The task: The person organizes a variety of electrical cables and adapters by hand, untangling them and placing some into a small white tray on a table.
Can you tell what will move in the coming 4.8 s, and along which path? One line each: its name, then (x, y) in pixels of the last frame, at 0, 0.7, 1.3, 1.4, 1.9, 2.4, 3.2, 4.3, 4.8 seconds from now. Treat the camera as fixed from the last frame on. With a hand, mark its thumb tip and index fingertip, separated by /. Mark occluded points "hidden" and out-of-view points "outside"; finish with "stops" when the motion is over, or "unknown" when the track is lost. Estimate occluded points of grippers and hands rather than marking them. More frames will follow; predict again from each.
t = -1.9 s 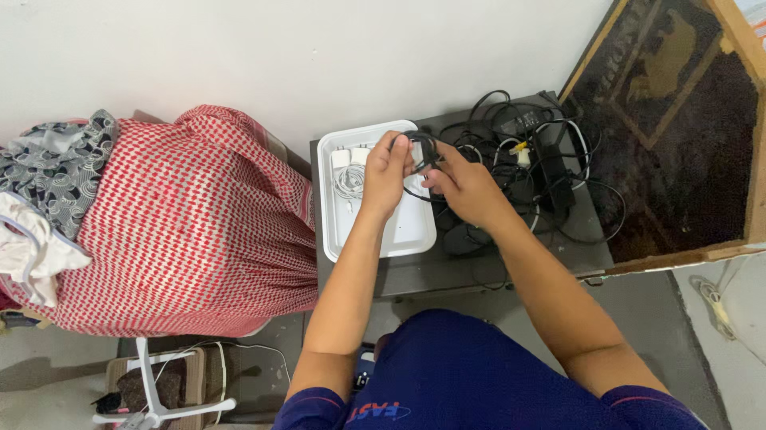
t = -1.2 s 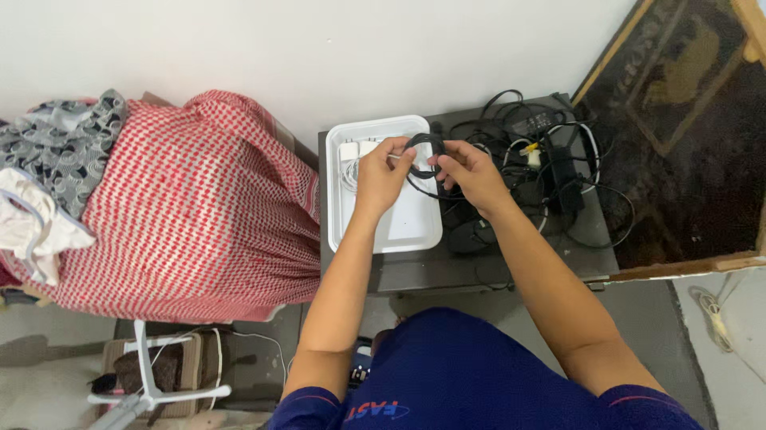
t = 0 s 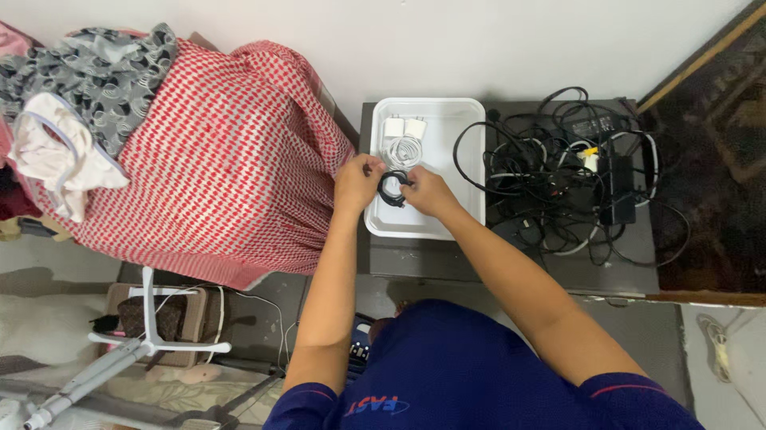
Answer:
gray cable with yellow plug: (545, 155) (545, 155) (545, 155) (545, 155) (559, 148) (568, 123) (564, 154) (529, 121) (526, 176)
left hand: (383, 164)/(378, 163) (442, 147)/(437, 149) (543, 159)/(546, 153) (564, 152)/(567, 146) (585, 140)/(570, 144) (611, 19)/(628, 33) (610, 148)/(615, 110) (503, 86)/(523, 72) (547, 131)/(546, 117)
right hand: (400, 187)/(410, 176) (464, 175)/(467, 169) (650, 168)/(635, 160) (641, 173)/(629, 165) (589, 192)/(588, 180) (579, 198)/(579, 198) (590, 134)/(584, 133) (537, 145)/(529, 133) (543, 158)/(547, 152)

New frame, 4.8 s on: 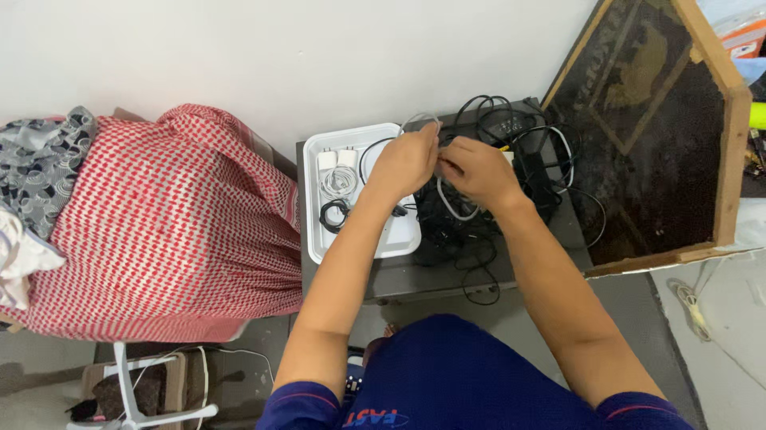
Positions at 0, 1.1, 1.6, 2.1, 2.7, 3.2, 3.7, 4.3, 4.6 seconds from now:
gray cable with yellow plug: (442, 182) (453, 134) (456, 140) (455, 124) (456, 124) (446, 116) (440, 159) (432, 146) (467, 107)
left hand: (437, 140)/(435, 127) (414, 125)/(418, 131) (447, 143)/(429, 143) (448, 149)/(442, 144) (386, 146)/(394, 131) (372, 144)/(383, 126) (415, 139)/(419, 148) (441, 158)/(403, 107) (403, 155)/(387, 113)
right hand: (440, 164)/(442, 159) (489, 131)/(480, 138) (472, 136)/(465, 129) (480, 138)/(477, 142) (548, 111)/(541, 116) (555, 125)/(547, 117) (494, 126)/(480, 113) (447, 142)/(439, 143) (557, 95)/(547, 101)

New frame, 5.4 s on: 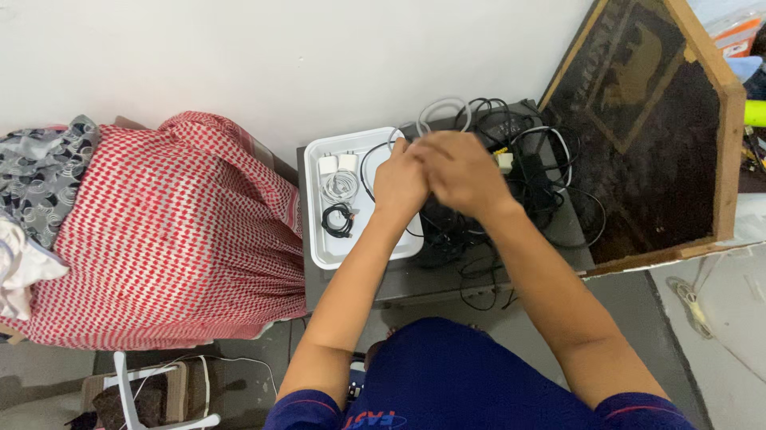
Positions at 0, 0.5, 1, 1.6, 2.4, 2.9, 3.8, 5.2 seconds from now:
gray cable with yellow plug: (443, 119) (447, 144) (452, 129) (440, 142) (443, 147) (437, 143) (408, 152) (407, 157)
left hand: (427, 167)/(428, 154) (425, 152)/(418, 128) (413, 134)/(433, 130) (423, 150)/(427, 131) (413, 148)/(421, 152) (408, 145)/(414, 149) (404, 149)/(410, 154) (397, 143)/(395, 170)
right hand: (429, 167)/(415, 141) (481, 138)/(473, 122) (497, 140)/(490, 102) (466, 138)/(463, 129) (459, 164)/(470, 134) (455, 197)/(456, 181) (422, 167)/(414, 143) (413, 148)/(414, 144)

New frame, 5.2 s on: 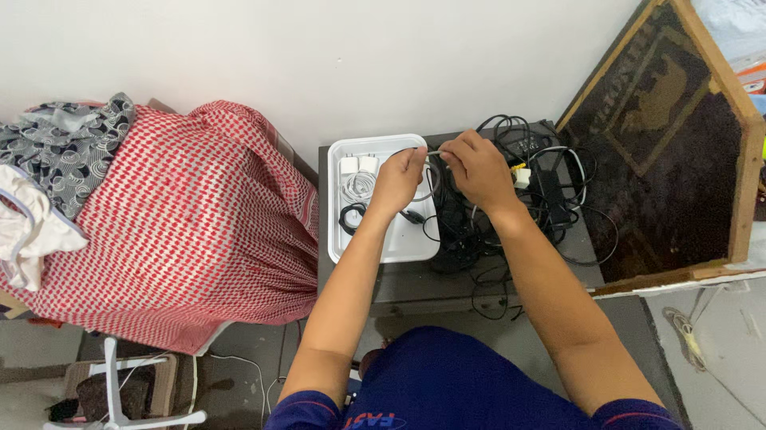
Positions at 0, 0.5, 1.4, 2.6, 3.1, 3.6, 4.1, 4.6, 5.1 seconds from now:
gray cable with yellow plug: (433, 162) (430, 163) (427, 161) (427, 159) (427, 160) (425, 159) (419, 149) (418, 154) (434, 155)
left hand: (425, 149)/(418, 174) (421, 146)/(418, 170) (409, 139)/(413, 167) (410, 140)/(414, 167) (410, 140)/(415, 166) (407, 143)/(407, 167) (393, 138)/(417, 132) (410, 140)/(414, 123) (435, 160)/(429, 157)
right hand: (442, 153)/(443, 150) (441, 153)/(441, 149) (440, 151)/(436, 145) (441, 152)/(436, 145) (440, 151)/(436, 144) (440, 151)/(435, 145) (454, 168)/(447, 152) (440, 184)/(430, 168) (438, 190)/(442, 186)

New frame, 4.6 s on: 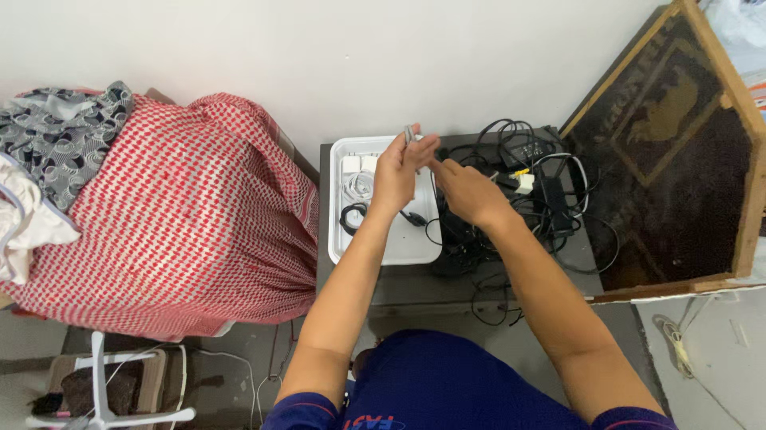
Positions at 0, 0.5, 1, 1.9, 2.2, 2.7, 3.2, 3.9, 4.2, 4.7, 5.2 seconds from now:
gray cable with yellow plug: (421, 155) (438, 157) (444, 176) (428, 180) (423, 173) (444, 173) (450, 183) (435, 173) (418, 171) (418, 175) (432, 179)
left hand: (414, 141)/(418, 124) (438, 162)/(433, 158) (438, 177)/(441, 187) (412, 158)/(424, 174) (406, 150)/(421, 163) (413, 167)/(417, 179) (435, 182)/(456, 193) (415, 158)/(431, 174) (400, 146)/(411, 164) (402, 154)/(410, 173) (409, 159)/(413, 180)
right hand: (443, 186)/(433, 169) (441, 193)/(445, 188) (447, 188)/(451, 176) (440, 176)/(436, 153) (423, 197)/(425, 149) (475, 161)/(473, 156) (470, 150)/(466, 144) (444, 183)/(438, 176) (443, 195)/(437, 179) (445, 180)/(441, 141) (448, 180)/(443, 180)

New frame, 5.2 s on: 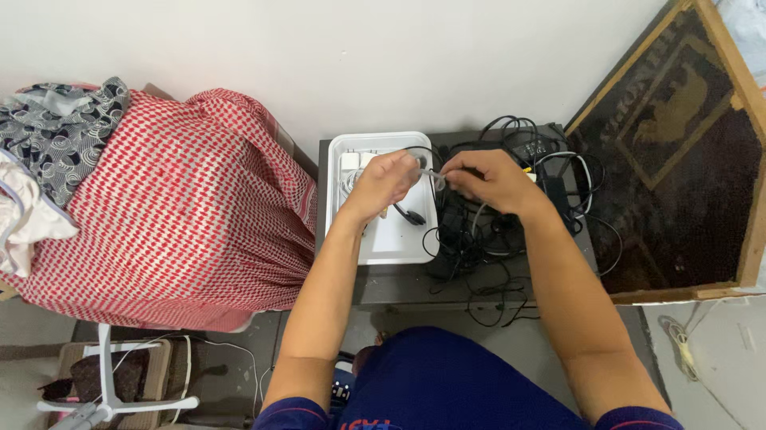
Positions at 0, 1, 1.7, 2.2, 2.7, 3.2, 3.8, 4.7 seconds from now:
gray cable with yellow plug: (433, 178) (479, 149) (473, 130) (503, 150) (497, 151) (484, 181) (489, 141) (487, 126)
left hand: (410, 157)/(413, 178) (404, 148)/(383, 118) (478, 131)/(483, 125) (492, 170)/(493, 151) (479, 159)/(475, 151) (482, 158)/(458, 160) (464, 132)/(457, 134) (369, 138)/(374, 149)
right hand: (450, 179)/(445, 178) (498, 140)/(492, 140) (478, 150)/(474, 159) (541, 130)/(515, 131) (518, 135)/(521, 147) (483, 159)/(482, 146) (506, 146)/(513, 137) (607, 120)/(611, 116)

